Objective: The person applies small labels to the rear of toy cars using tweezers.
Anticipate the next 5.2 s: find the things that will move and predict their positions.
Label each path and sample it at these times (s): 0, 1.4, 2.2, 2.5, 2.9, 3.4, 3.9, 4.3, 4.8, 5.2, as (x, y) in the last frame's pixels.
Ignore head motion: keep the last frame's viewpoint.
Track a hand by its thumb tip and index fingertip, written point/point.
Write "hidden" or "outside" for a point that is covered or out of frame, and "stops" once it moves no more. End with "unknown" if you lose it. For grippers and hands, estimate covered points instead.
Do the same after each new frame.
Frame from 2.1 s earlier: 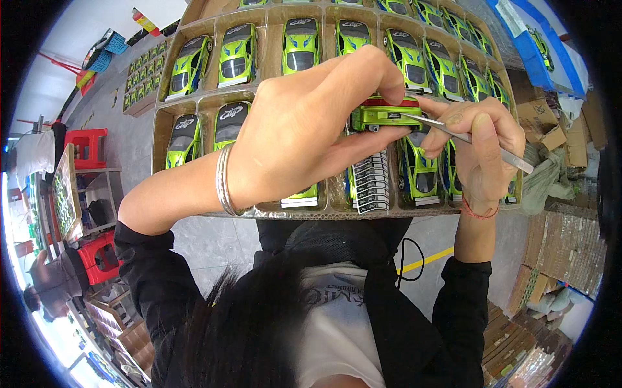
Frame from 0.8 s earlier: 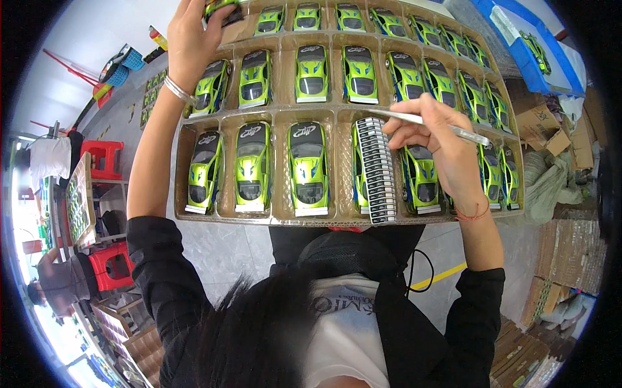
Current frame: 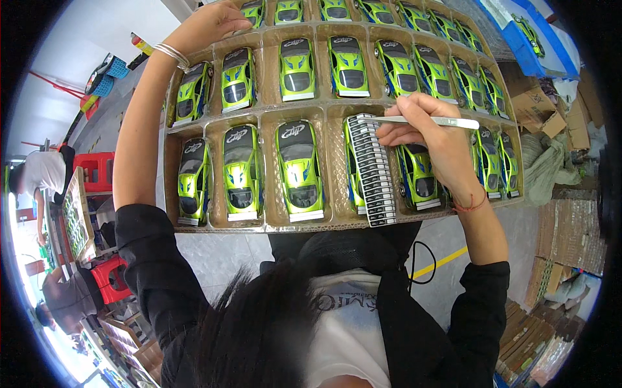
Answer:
metal tweezers: (423, 120) (425, 128) (457, 136) stops
green toy car: (252, 14) (295, 37) (365, 94) (373, 115) (374, 119) (374, 121) (374, 123) (374, 123) (376, 124) (381, 122)
left hand: (242, 35)/(251, 21) outside (363, 113)/(369, 68) (363, 137)/(374, 90) (363, 140)/(375, 96) (364, 142)/(376, 99) (363, 145)/(378, 101) (366, 142)/(372, 105) (360, 145)/(365, 119) (359, 145)/(367, 125)
right hand: (403, 100)/(388, 118) (404, 109)/(390, 126) (486, 116)/(447, 125) (472, 109)/(437, 122) (477, 113)/(443, 123) (474, 114)/(442, 125) (469, 115)/(436, 125) stops

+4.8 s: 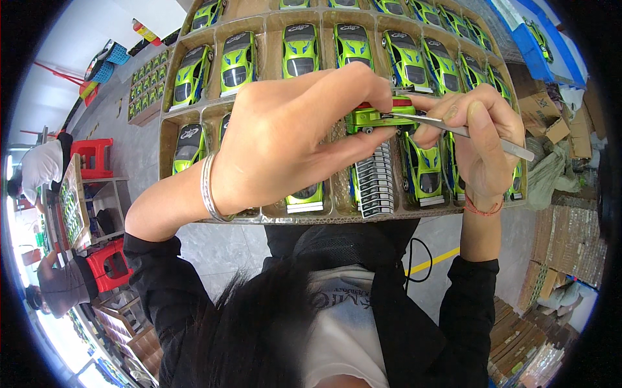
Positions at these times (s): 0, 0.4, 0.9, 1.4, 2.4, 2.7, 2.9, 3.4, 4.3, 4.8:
metal tweezers: (465, 131) (467, 132) (462, 91) (480, 127) (467, 151) (463, 147) (465, 149) (465, 152) (469, 151) (472, 152)
green toy car: (383, 113) (389, 112) (366, 66) (373, 86) (381, 109) (384, 111) (387, 116) (388, 117) (389, 115) (387, 123)
left hand: (366, 134)/(374, 106) (365, 134)/(376, 112) (345, 95)/(352, 69) (347, 110)/(345, 64) (356, 130)/(361, 94) (362, 135)/(364, 102) (366, 139)/(369, 107) (364, 136)/(365, 105) (367, 137)/(369, 106) (361, 143)/(376, 104)
right hand: (482, 108)/(449, 119) (483, 107)/(450, 118) (546, 102)/(467, 80) (537, 132)/(474, 107) (475, 164)/(468, 142) (458, 165)/(465, 146) (466, 164)/(467, 146) (460, 168)/(463, 146) (483, 165)/(470, 141) (498, 154)/(473, 144)

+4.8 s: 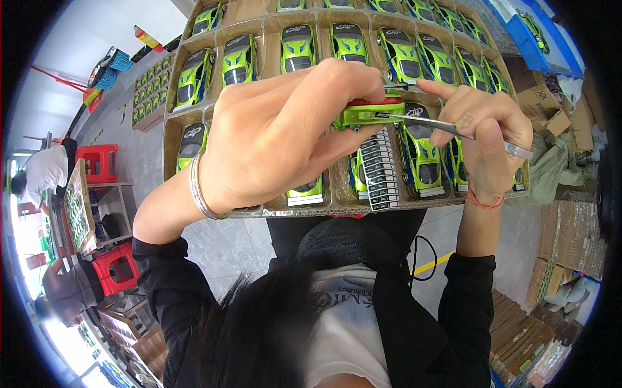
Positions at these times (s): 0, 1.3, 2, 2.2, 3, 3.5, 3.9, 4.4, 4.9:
metal tweezers: (461, 131) (455, 129) (454, 130) (453, 129) (456, 127) (453, 126) (456, 126) (454, 125) (450, 118)
green toy car: (374, 108) hidden (375, 110) (378, 109) (389, 103) (382, 101) (385, 96) (374, 96) (363, 92)
right hand: (487, 130)/(462, 124) (487, 126)/(459, 127) (481, 121)/(457, 126) (483, 124)/(457, 127) (481, 121)/(458, 123) (481, 114)/(457, 121) (483, 106)/(457, 120) (476, 100)/(456, 118) (486, 98)/(455, 111)

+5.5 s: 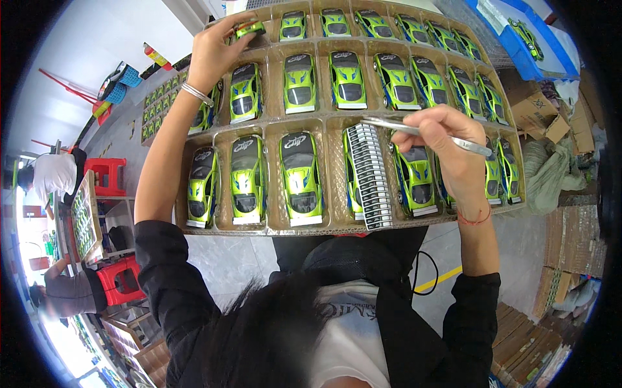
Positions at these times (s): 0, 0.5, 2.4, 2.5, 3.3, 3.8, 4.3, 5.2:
metal tweezers: (430, 134) (427, 130) (427, 145) (431, 147) (441, 161) (439, 160) (442, 161) (410, 192)
sheet of small labels: (371, 176) (371, 176) (371, 176) (371, 176) (371, 176) (371, 176) (371, 176) (358, 172)
green toy car: (245, 31) hidden hidden hidden (253, 41) stops
green toy car: (293, 25) (294, 28) (353, 111) (354, 115) (370, 143) (369, 142) (376, 139) (295, 22)
left hand: (256, 32)/(253, 17) (283, 34)/(292, 23) (349, 128)/(358, 84) (351, 131)/(357, 84) (354, 162)/(376, 120) (356, 161)/(375, 119) (354, 164)/(363, 141) (299, 27)/(306, 11)
right hand: (429, 120)/(405, 122) (407, 115)/(396, 125) (423, 128)/(409, 139) (443, 131)/(424, 139) (460, 146)/(440, 153) (458, 143)/(437, 151) (455, 142)/(438, 151) (377, 207)/(360, 189)

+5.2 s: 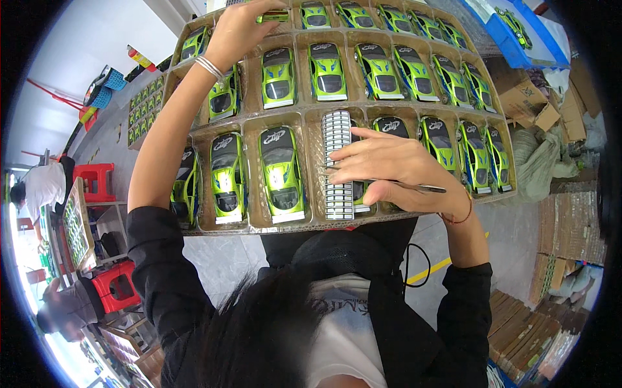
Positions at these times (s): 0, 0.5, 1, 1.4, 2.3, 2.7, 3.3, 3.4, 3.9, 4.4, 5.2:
metal tweezers: (394, 183) (411, 174) (403, 165) (393, 159) (383, 132) (384, 132) (419, 149) (418, 151) (416, 148) (419, 151) (439, 113)
green toy car: (315, 15) (321, 15) hidden hidden (305, 89) (316, 94) (345, 130) (344, 130) (344, 129) (358, 128) (328, 10)
left hand: (278, 21)/(285, 4) (305, 27)/(305, 23) (323, 13)/(341, 2) (334, 6)/outside (307, 104)/(308, 61) (315, 111)/(319, 58) (331, 151)/(345, 105) (331, 150)/(345, 106) (329, 149)/(344, 105) (329, 154)/(330, 128) (336, 14)/(335, 0)
right hand: (359, 200)/(341, 182) (378, 183)/(363, 169) (378, 173)/(363, 156) (372, 153)/(362, 150) (366, 107)/(356, 130) (365, 108)/(358, 131) (466, 114)/(418, 143) (465, 117)/(418, 146) (450, 119)/(417, 140) (451, 117)/(415, 140) (443, 83)/(407, 101)

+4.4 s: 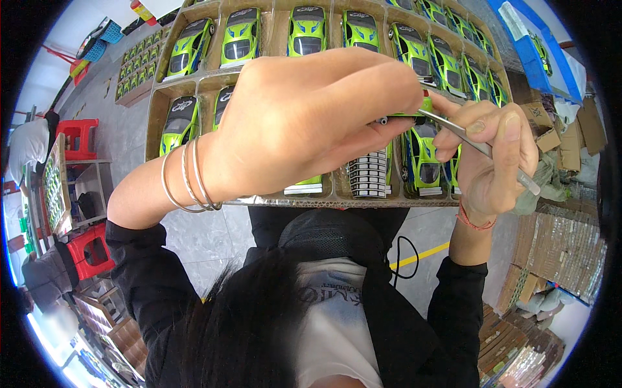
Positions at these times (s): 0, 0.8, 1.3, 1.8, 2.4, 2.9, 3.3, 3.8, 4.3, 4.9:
metal tweezers: (481, 146) (482, 112) (474, 122) (466, 124) (467, 131) (463, 131) (434, 184) (400, 195) (454, 178) (450, 127)
sheet of small labels: (368, 170) (368, 170) (368, 170) (368, 170) (368, 170) (368, 170) (368, 170) (367, 143) (389, 153) (389, 153)
green toy car: (413, 105) outside outside outside outside hidden hidden hidden hidden hidden
green toy car: outside outside outside outside outside (402, 1) outside (419, 10) (418, 58) (405, 64)
left hand: (380, 125)/(398, 96) outside outside outside outside (401, 8)/(413, 9) outside outside (428, 47)/outside (405, 82)/(404, 20)
right hand: (519, 123)/(479, 134) (493, 85)/(453, 91) (476, 93)/(443, 104) (461, 94)/(436, 108) (459, 98)/(433, 112) (452, 99)/(428, 113) (395, 197)/(399, 157) (379, 216)/(390, 183) (439, 195)/(429, 157) (429, 94)/(411, 121)

